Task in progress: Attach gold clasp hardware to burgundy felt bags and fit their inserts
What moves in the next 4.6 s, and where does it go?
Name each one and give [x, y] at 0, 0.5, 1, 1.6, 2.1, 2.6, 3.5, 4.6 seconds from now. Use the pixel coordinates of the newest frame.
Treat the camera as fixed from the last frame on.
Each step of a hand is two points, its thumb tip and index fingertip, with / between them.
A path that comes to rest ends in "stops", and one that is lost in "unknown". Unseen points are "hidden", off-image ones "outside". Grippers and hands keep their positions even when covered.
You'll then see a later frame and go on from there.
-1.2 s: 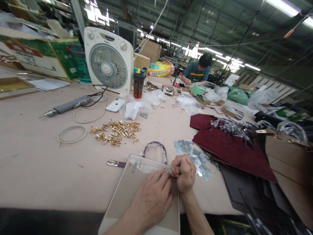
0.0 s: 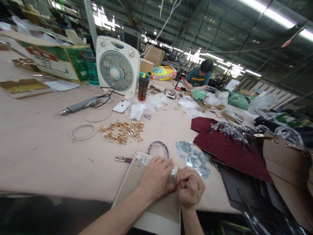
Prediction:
beige bag panel with burgundy handle and straps: [149, 191] [149, 191] [151, 190] [153, 192] [151, 190] [151, 187] [157, 190] [153, 192]
pale-handled hand tool: [181, 180] [189, 174] [186, 172] [182, 170] [169, 157] [165, 153] [179, 159] [168, 161]
left hand: [177, 184]/[175, 167] [178, 187]/[176, 167] [178, 185]/[176, 166] [154, 174]/[158, 164] [154, 168]/[158, 164] [154, 167]/[157, 163] [161, 175]/[159, 156] [161, 178]/[158, 158]
right hand: [191, 174]/[182, 181] [201, 161]/[192, 169] [196, 159]/[190, 170] [196, 157]/[189, 165] [175, 140]/[170, 148] [169, 136]/[165, 145] [190, 147]/[184, 155] [176, 144]/[170, 154]

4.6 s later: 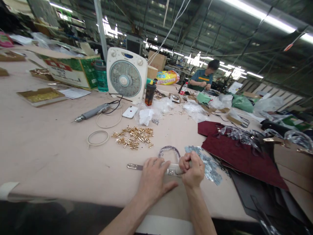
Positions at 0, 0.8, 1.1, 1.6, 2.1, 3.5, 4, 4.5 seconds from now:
pale-handled hand tool: [185, 167] [181, 168] [180, 169] [174, 162] [170, 163] [176, 165] [170, 169] [180, 164]
left hand: [177, 184]/[172, 163] [176, 184]/[172, 163] [177, 184]/[172, 163] [177, 184]/[172, 165] [174, 180]/[171, 164] [175, 183]/[170, 166] [173, 181]/[171, 165] [148, 176]/[149, 161]
right hand: [192, 150]/[186, 159] [185, 152]/[183, 165] [184, 154]/[182, 166] [178, 144]/[176, 154] [170, 149]/[169, 161] [178, 151]/[176, 164] [172, 154]/[172, 169] [189, 147]/[186, 155]

